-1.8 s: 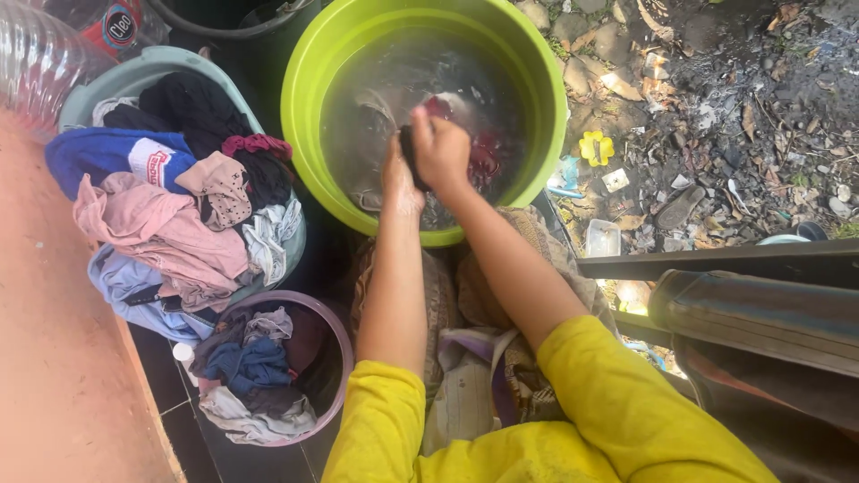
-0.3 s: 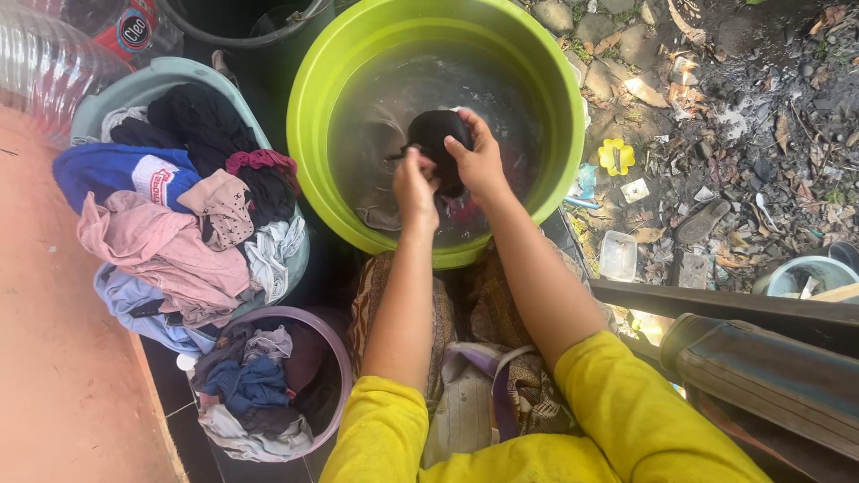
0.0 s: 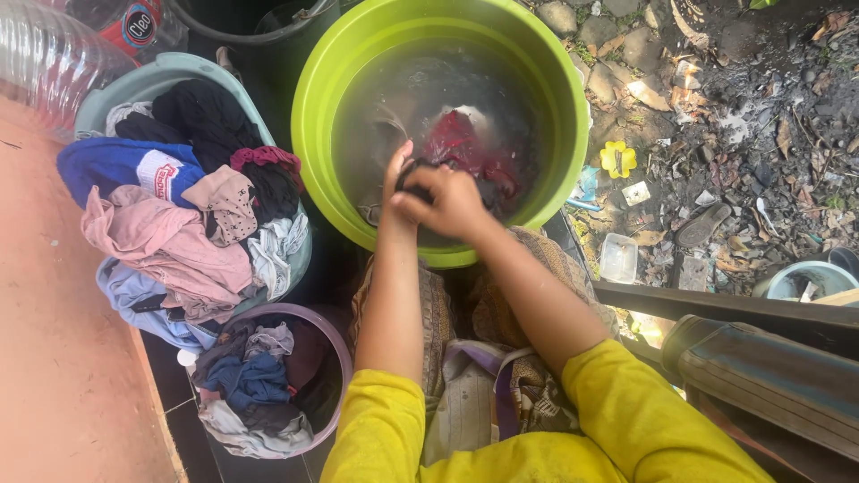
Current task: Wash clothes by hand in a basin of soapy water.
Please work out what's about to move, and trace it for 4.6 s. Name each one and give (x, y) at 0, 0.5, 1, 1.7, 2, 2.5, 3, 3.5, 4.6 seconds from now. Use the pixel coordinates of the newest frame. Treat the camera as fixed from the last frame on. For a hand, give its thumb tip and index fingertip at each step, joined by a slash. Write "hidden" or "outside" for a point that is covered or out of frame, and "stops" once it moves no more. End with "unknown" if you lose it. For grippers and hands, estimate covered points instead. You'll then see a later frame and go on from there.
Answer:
black garment: (436, 181) (426, 175) (451, 146) (416, 153) (414, 161) (441, 151) (433, 184) (406, 150) (423, 170)
left hand: (405, 142)/(433, 151) (393, 148)/(412, 157) (447, 146)/(464, 153) (405, 146)/(420, 158) (416, 148)/(421, 153) (411, 136)/(426, 132) (411, 152)/(432, 156) (459, 157)/(452, 160) (417, 140)/(438, 141)
right hand: (395, 202)/(407, 189) (432, 128)/(443, 133) (468, 126)/(473, 116) (416, 155)/(420, 169) (432, 141)/(446, 142) (440, 139)/(455, 107) (436, 131)/(447, 155) (456, 126)/(445, 129) (447, 126)/(450, 134)

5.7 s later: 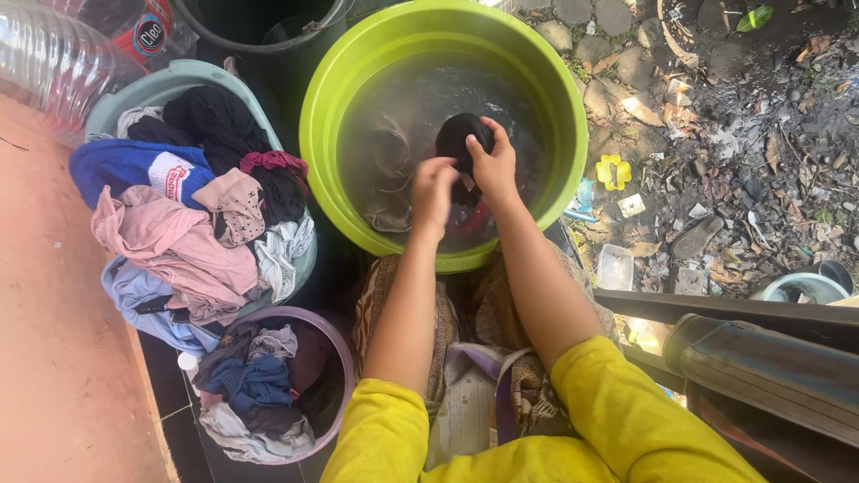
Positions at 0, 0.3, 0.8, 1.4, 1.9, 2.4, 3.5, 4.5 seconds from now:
black garment: (462, 145) (435, 179) (426, 183) (425, 166) (420, 170) (402, 186) stops
bright red and pink garment: (457, 139) (457, 139) (457, 139) (457, 139) (457, 139) (457, 139) (435, 173) (454, 178)
left hand: (451, 167)/(454, 159) (410, 145)/(439, 163) (396, 146)/(398, 158) (421, 183)/(419, 170) (425, 189)/(426, 184) (447, 210)/(433, 171) (426, 149)/(464, 162) (426, 167)/(445, 165)
right hand: (467, 137)/(481, 115) (406, 201)/(419, 192) (434, 145)/(442, 150) (447, 169)/(447, 167) (459, 181)/(471, 151) (455, 180)/(466, 139) (440, 174)/(435, 170) (405, 197)/(424, 212)

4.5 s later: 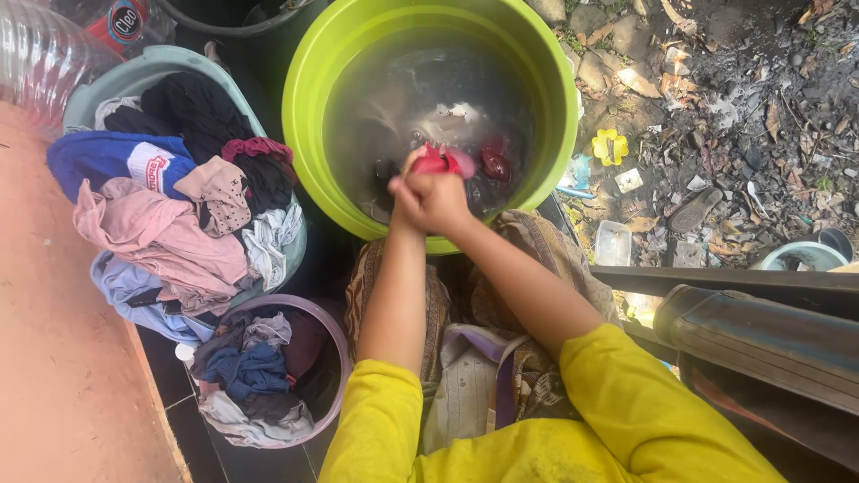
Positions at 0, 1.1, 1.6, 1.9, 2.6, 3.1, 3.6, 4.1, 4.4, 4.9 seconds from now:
bright red and pink garment: (440, 164) (439, 163) (435, 178) (440, 181) (459, 184) (435, 197) (449, 199) (456, 159) (451, 175) (460, 165)
left hand: (415, 153)/(434, 151) (403, 137)/(427, 154) (412, 147)/(430, 151) (417, 144)/(410, 145) (417, 151)/(428, 147) (412, 152)/(420, 176) (431, 172)/(423, 143) (428, 155)/(437, 144) (440, 154)/(416, 125) (435, 158)/(434, 143)
right hand: (393, 186)/(413, 200) (392, 191)/(407, 197) (454, 116)/(442, 120) (440, 130)/(439, 135) (394, 175)/(420, 186) (444, 148)/(454, 133) (433, 163)/(440, 149) (484, 101)/(475, 111) (468, 111)/(462, 121) (501, 93)/(489, 109)

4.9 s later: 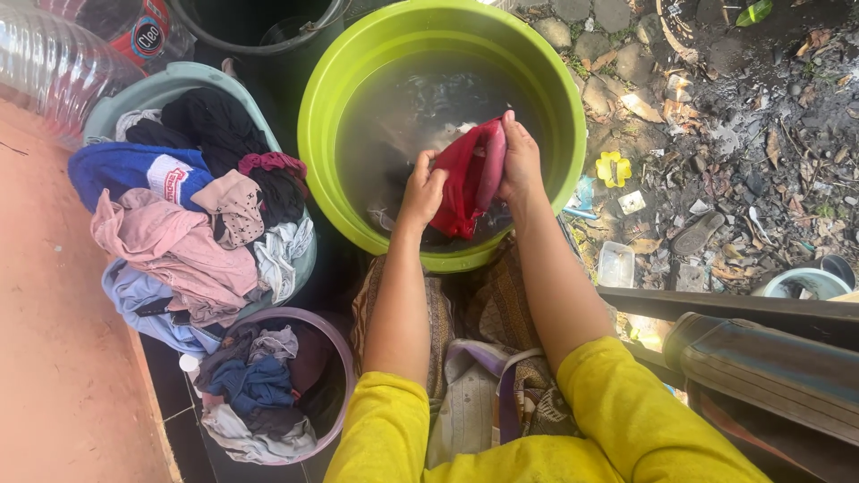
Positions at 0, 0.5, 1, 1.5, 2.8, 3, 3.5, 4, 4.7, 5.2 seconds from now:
bright red and pink garment: (468, 177) (443, 191) (433, 218) (440, 194) (446, 164) (437, 178) (433, 198) (463, 158) (427, 171) (447, 173)
left hand: (444, 170)/(443, 155) (409, 147)/(430, 151) (420, 159)/(432, 170) (402, 150)/(417, 156) (437, 165)/(452, 170) (406, 152)/(438, 159) (404, 161)/(424, 163) (453, 170)/(457, 175) (402, 154)/(413, 150) (411, 151)/(430, 155)
right hand: (511, 109)/(498, 124) (461, 135)/(462, 145) (421, 162)/(435, 180) (463, 128)/(467, 128) (447, 148)/(461, 127) (426, 162)/(441, 136) (433, 144)/(445, 157) (464, 140)/(466, 130) (431, 157)/(421, 161) (448, 144)/(445, 128)

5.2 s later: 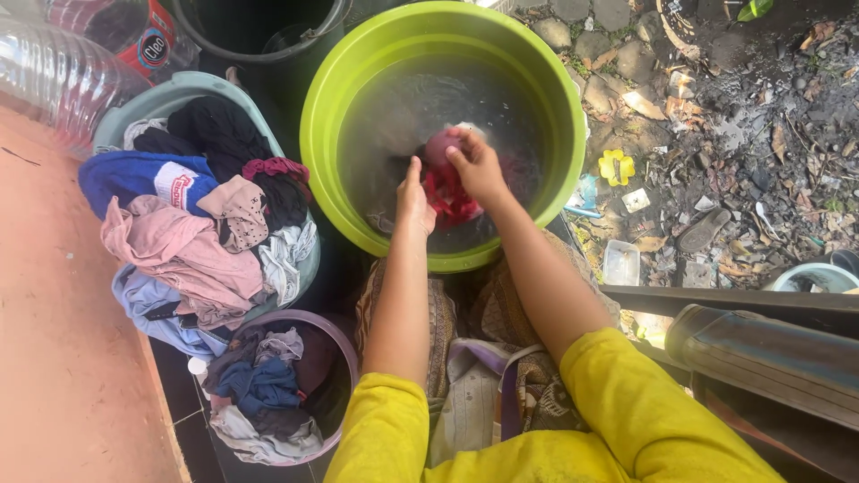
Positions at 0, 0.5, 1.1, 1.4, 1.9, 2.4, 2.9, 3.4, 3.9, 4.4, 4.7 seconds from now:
bright red and pink garment: (448, 177) (436, 209) (443, 170) (423, 173) (427, 184) (431, 168) (403, 175) (410, 164) (412, 175) stops
maroon garment: (500, 179) (500, 179) (500, 179) (500, 179) (500, 179) (500, 179) (500, 179) (500, 179) (509, 163) (516, 151) (519, 145)
left hand: (412, 157)/(431, 160) (415, 161)/(434, 167) (409, 158)/(432, 164) (407, 153)/(435, 170) (404, 158)/(422, 159) (390, 157)/(436, 161) (416, 159)/(423, 164) (425, 173)/(403, 156) (455, 167)/(442, 143) (482, 178)/(478, 151) (486, 185)/(483, 159)
right hand: (448, 149)/(446, 133) (419, 157)/(432, 174) (457, 140)/(456, 137) (386, 226)/(403, 218) (447, 147)/(449, 146) (438, 156)/(442, 147) (431, 159)/(439, 173) (440, 167)/(451, 134) (457, 170)/(469, 142) (495, 181)/(501, 149) (491, 190)/(500, 172)

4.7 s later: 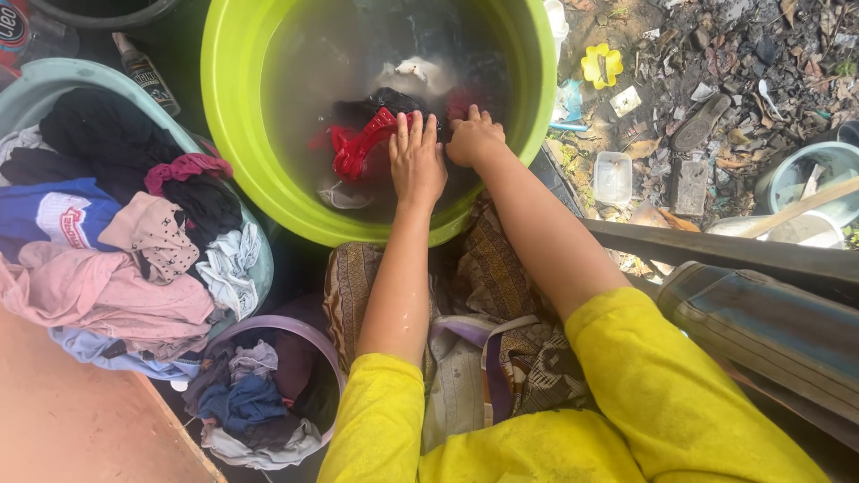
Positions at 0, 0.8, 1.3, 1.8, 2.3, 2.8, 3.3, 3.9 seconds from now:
maroon garment: (460, 107) (424, 150) (393, 186) (382, 190) (361, 156) (393, 201) (371, 175) (359, 172)
left hand: (440, 144)/(431, 114) (385, 119)/(424, 132) (371, 132)/(395, 128) (351, 141)/(364, 139) (339, 121)/(375, 115) (375, 146)/(389, 136) (321, 126)/(388, 124) (368, 134)/(367, 126)
right hand: (448, 147)/(455, 120) (436, 124)/(430, 117) (374, 119)/(388, 140) (385, 119)/(371, 152) (333, 224)/(358, 224) (393, 119)/(373, 93) (353, 160)/(362, 165) (386, 113)/(382, 95)

